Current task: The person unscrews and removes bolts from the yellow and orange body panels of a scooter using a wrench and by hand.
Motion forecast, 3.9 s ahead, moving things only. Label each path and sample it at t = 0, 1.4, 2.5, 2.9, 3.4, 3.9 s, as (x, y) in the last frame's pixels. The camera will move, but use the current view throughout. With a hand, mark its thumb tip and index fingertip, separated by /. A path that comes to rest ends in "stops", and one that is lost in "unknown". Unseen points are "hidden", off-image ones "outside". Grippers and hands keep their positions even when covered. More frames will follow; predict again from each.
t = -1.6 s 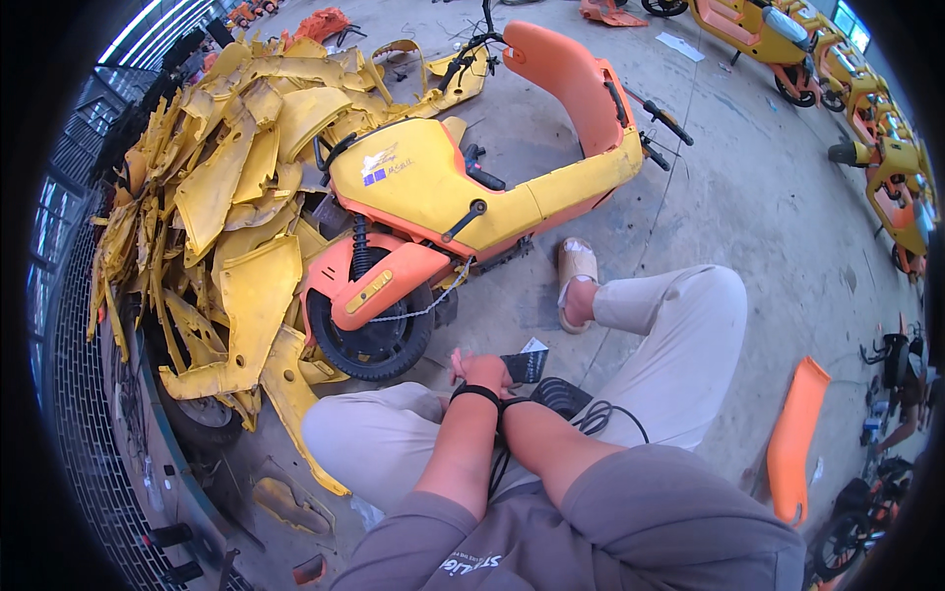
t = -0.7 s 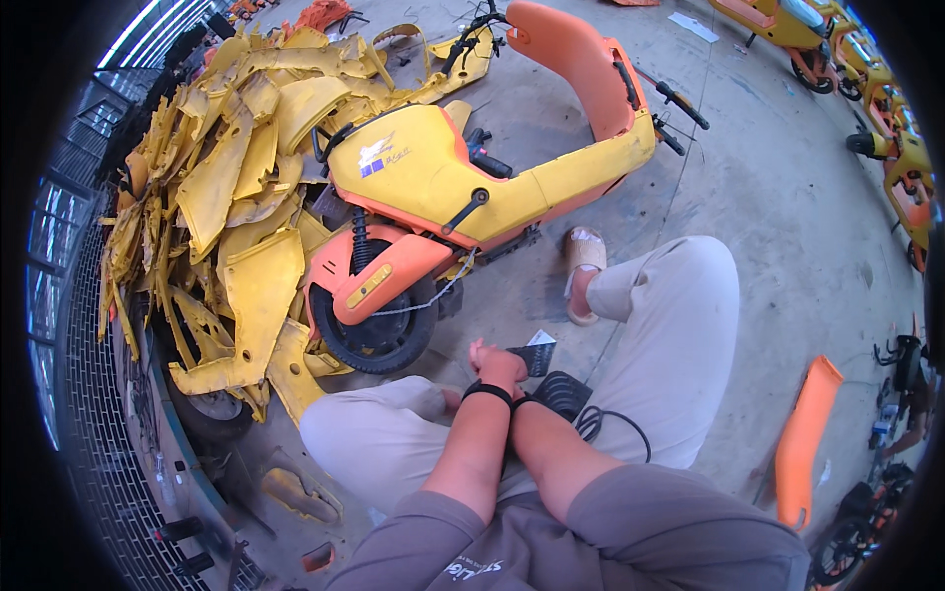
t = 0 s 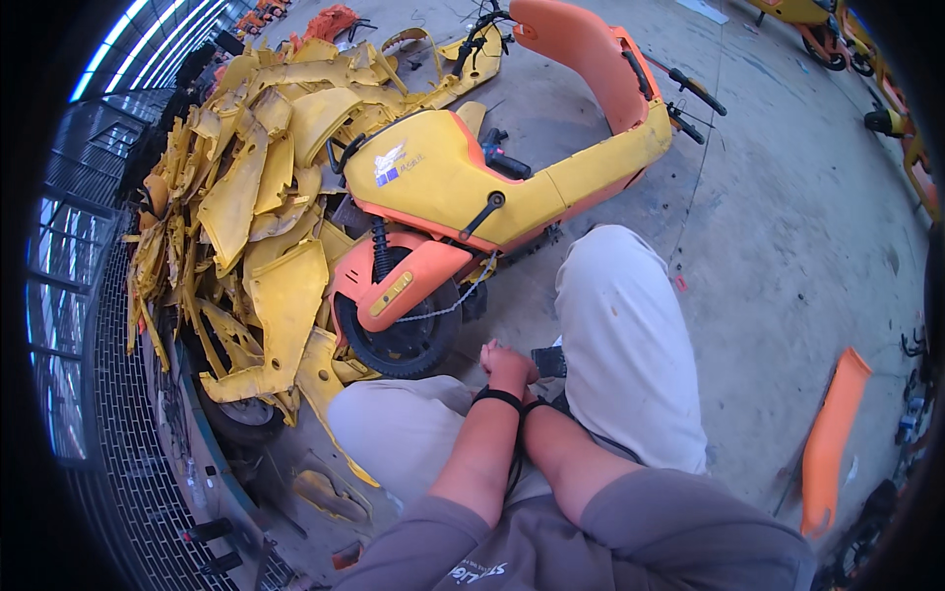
left hand: (526, 372)/(519, 365) (480, 245)/(482, 226) (540, 230)/(547, 248) (574, 226)/(577, 240) (595, 237)/(604, 240) (458, 257)/(466, 254)

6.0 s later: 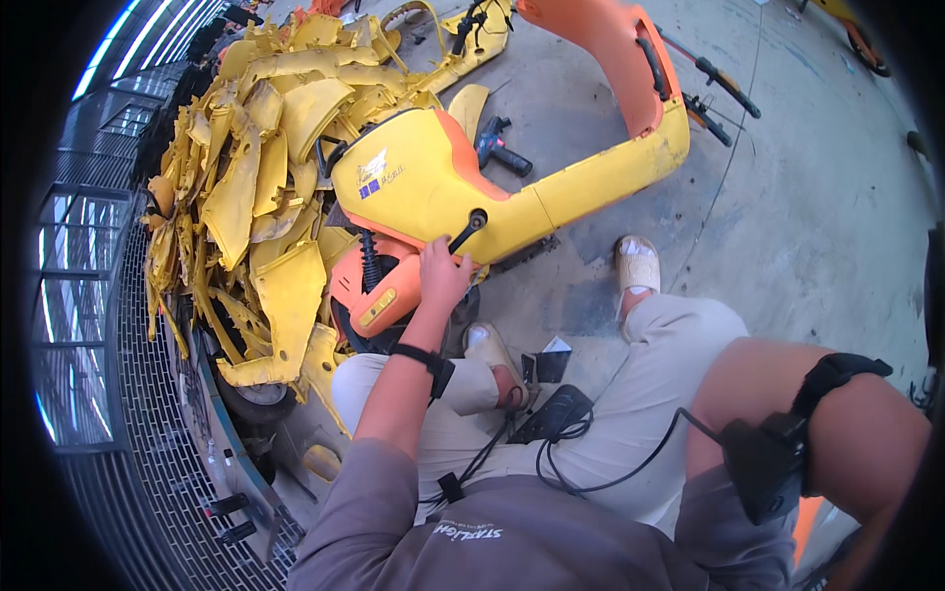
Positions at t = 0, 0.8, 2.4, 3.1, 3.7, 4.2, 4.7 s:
black metal crank arm: (464, 233) (467, 230) (409, 263) (406, 273) (397, 266) (384, 252) (427, 261)
left hand: (463, 255)/(446, 240) (467, 238)/(457, 234) (418, 242)/(424, 244) (414, 250)/(422, 250) (415, 240)/(424, 245) (414, 234)/(430, 235) (460, 251)/(461, 243)

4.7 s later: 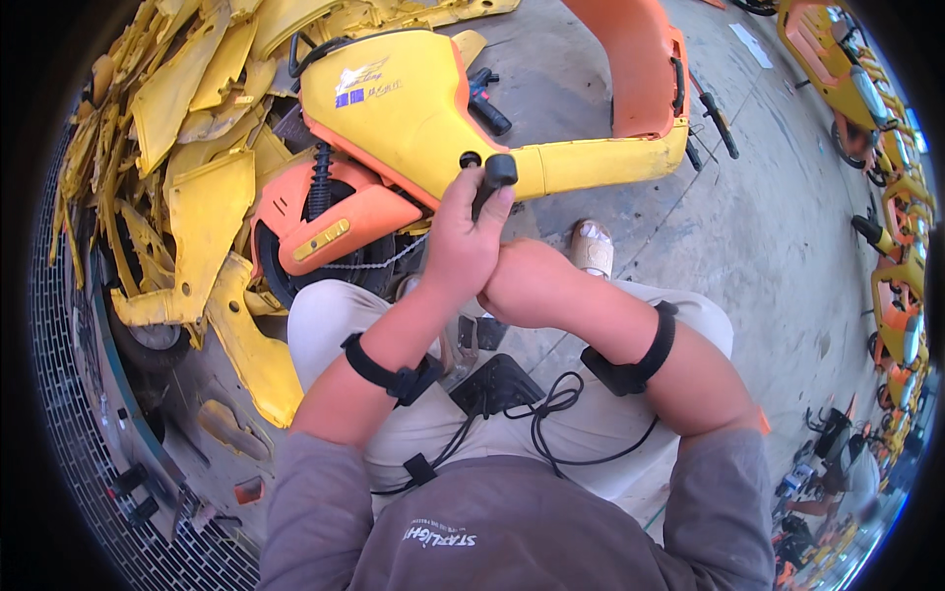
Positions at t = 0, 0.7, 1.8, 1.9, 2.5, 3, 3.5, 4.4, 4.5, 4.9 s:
black metal crank arm: (489, 191) (464, 194) (465, 212) (453, 204) (436, 190) (446, 203) (462, 230) (441, 208) (453, 214) (445, 194)
left hand: (506, 191)/(500, 183) (481, 195)/(479, 188) (479, 215)/(478, 208) (468, 204)/(469, 200) (447, 182)/(448, 186) (451, 192)/(461, 193) (478, 232)/(473, 220) (445, 185)/(450, 199) (468, 196)/(464, 210) (463, 188)/(443, 193)
right hand: (492, 293)/(492, 286) (480, 299)/(483, 296) (464, 311)/(460, 299) (462, 308)/(456, 294) (447, 312)/(452, 312) (448, 310)/(450, 310) (434, 297)/(430, 286) (452, 304)/(456, 292) (467, 324)/(468, 309) (471, 332)/(465, 323)

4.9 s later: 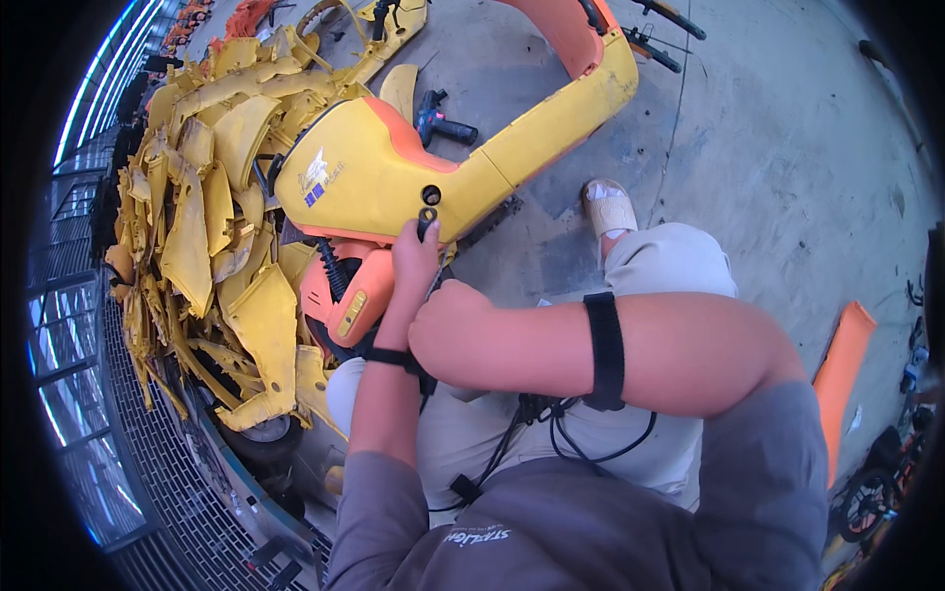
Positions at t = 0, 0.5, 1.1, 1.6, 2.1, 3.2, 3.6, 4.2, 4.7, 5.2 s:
black metal crank arm: (425, 235) (408, 204) (412, 186) (406, 198) (409, 197) (404, 198) (409, 198) (409, 196) (404, 195) (375, 186)
left hand: (436, 223)/(426, 234) (417, 212)/(413, 199) (415, 198)/(420, 194) (400, 200)/(401, 196) (404, 199)/(403, 198) (400, 199)/(397, 199) (400, 198)/(397, 198) (402, 197)/(400, 197) (399, 199)/(398, 197) (380, 188)/(371, 196)
right hand: (457, 362)/(454, 354) (473, 363)/(456, 351) (456, 380)/(436, 361) (461, 379)/(437, 353) (456, 378)/(433, 354) (438, 356)/(423, 337) (430, 368)/(412, 344) (431, 356)/(409, 332) (428, 348)/(404, 329) (416, 349)/(397, 327)

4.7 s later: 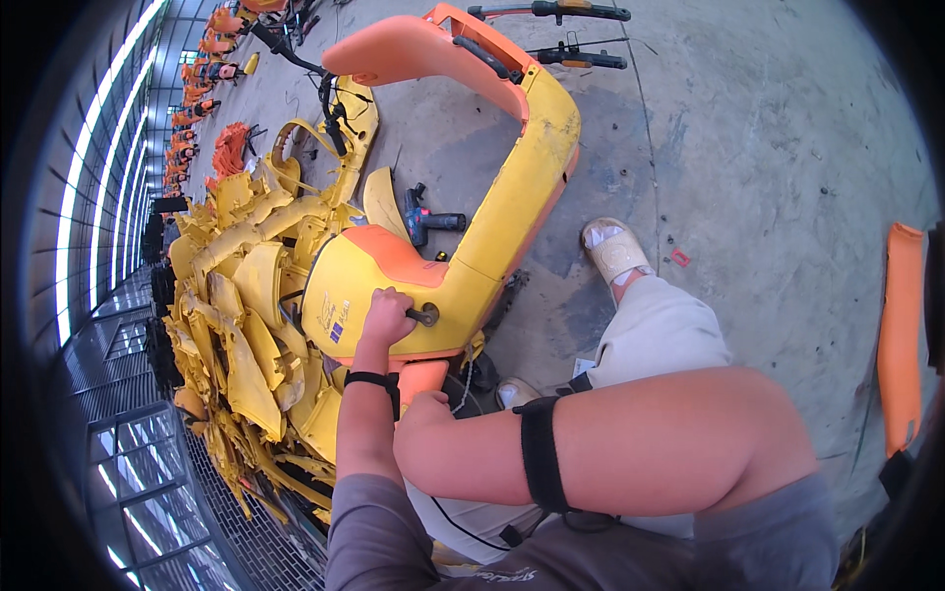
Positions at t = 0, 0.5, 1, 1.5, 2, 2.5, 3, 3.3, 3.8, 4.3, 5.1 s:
black metal crank arm: (411, 312) (378, 318) (378, 383) (326, 370) (395, 156) (463, 124) (499, 109) (526, 82) (696, 63) (619, 147) (597, 375)
left hand: (408, 317)/(406, 316) (384, 318)/(378, 328) (376, 366)/(380, 376) (341, 363)/(361, 342) (346, 317)/(318, 261) (663, 560)/(718, 484) outside/(806, 559) outside/(806, 562) (801, 576)/(832, 545) (730, 435)/(734, 394) (648, 489)/(655, 470)
right hand: (448, 466)/(430, 450) (440, 467)/(424, 448) (446, 471)/(439, 453) (397, 369)/(399, 356) (384, 197)/(389, 191) (441, 136)/(435, 145) (488, 81)/(495, 101) (514, 54)/(521, 79) (686, 34)/(669, 54) (605, 125)/(605, 150) (612, 363)/(593, 365)

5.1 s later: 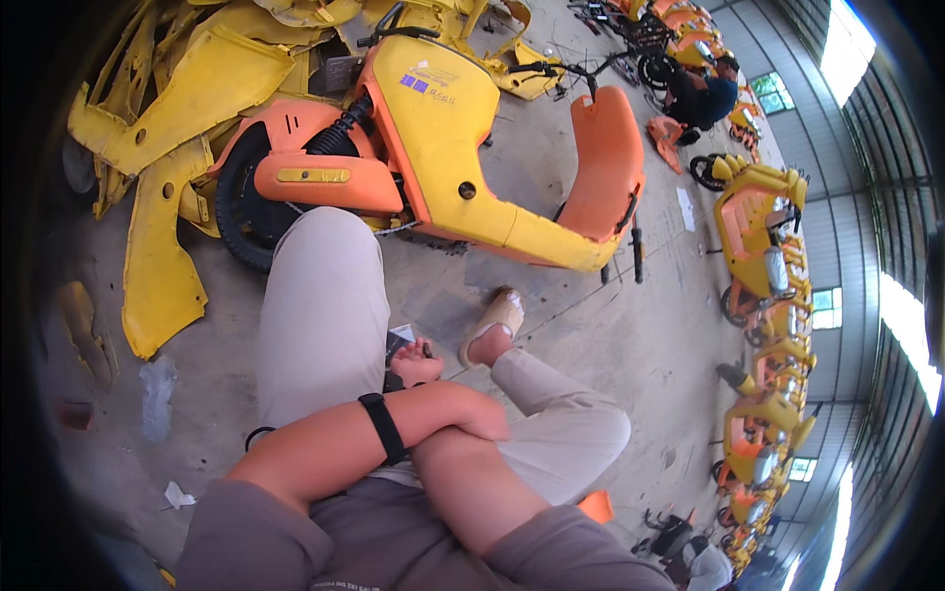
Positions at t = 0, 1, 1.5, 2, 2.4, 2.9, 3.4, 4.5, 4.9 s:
black metal crank arm: (416, 349) (413, 357) hidden hidden hidden (546, 216) (560, 233) (536, 239) (520, 219)
left hand: (504, 439)/(486, 437) (485, 457)/(457, 464) (461, 416)/(447, 428) (461, 400)/(450, 411) (546, 350)/(541, 353) (505, 204)/(504, 193) (521, 216)/(524, 240) (528, 234)/(534, 244) (516, 209)/(518, 215)
right hand: (435, 354)/(426, 340) (422, 349)/(412, 344) (427, 333)/(415, 327) (432, 315)/(418, 308) (442, 265)/(426, 260) (527, 211)/(513, 218) (549, 244)/(537, 244) (535, 252)/(520, 253) (519, 247)/(509, 245)

